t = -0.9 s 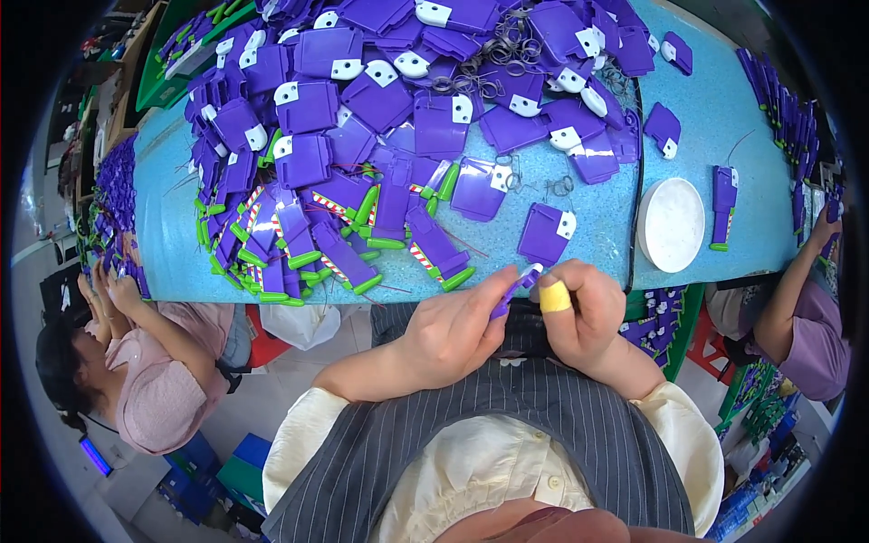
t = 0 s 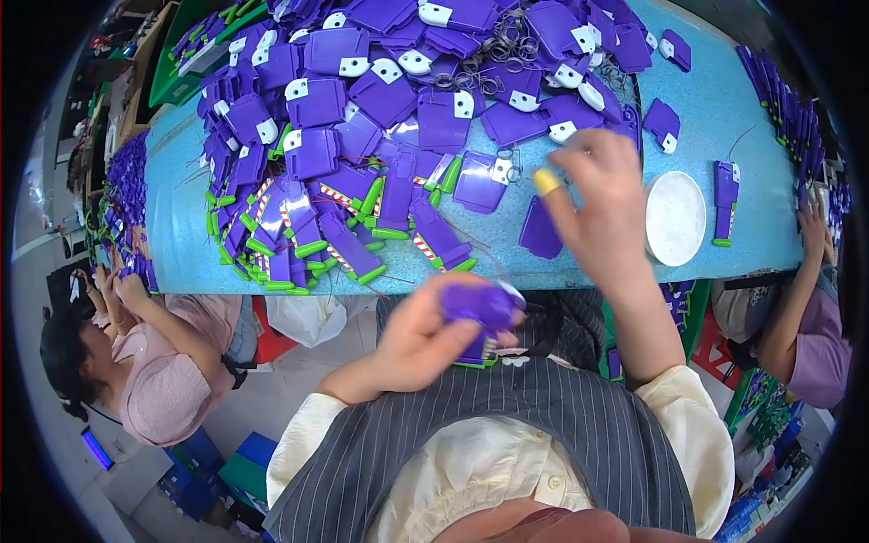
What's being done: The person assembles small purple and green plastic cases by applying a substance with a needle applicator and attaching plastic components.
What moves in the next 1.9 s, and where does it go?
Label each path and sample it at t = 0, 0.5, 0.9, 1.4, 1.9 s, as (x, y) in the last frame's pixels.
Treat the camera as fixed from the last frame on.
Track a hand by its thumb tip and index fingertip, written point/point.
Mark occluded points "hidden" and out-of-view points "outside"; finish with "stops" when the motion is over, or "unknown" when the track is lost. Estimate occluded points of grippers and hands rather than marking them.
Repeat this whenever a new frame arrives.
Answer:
purple and green plastic case with striped edge: (478, 320) (469, 273) (511, 291) (541, 297) (555, 345)
small metal torsion spring: (513, 174) (640, 206) (689, 228) (577, 274) (593, 335)
left hand: (470, 325)/(487, 289) (464, 271)/(480, 237) (508, 294)/(526, 256) (539, 302)/(556, 264) (541, 355)/(569, 330)
right hand: (551, 182)/(562, 171) (658, 235)/(663, 224) (696, 251)/(702, 244) (596, 282)/(592, 277) (609, 322)/(582, 312)

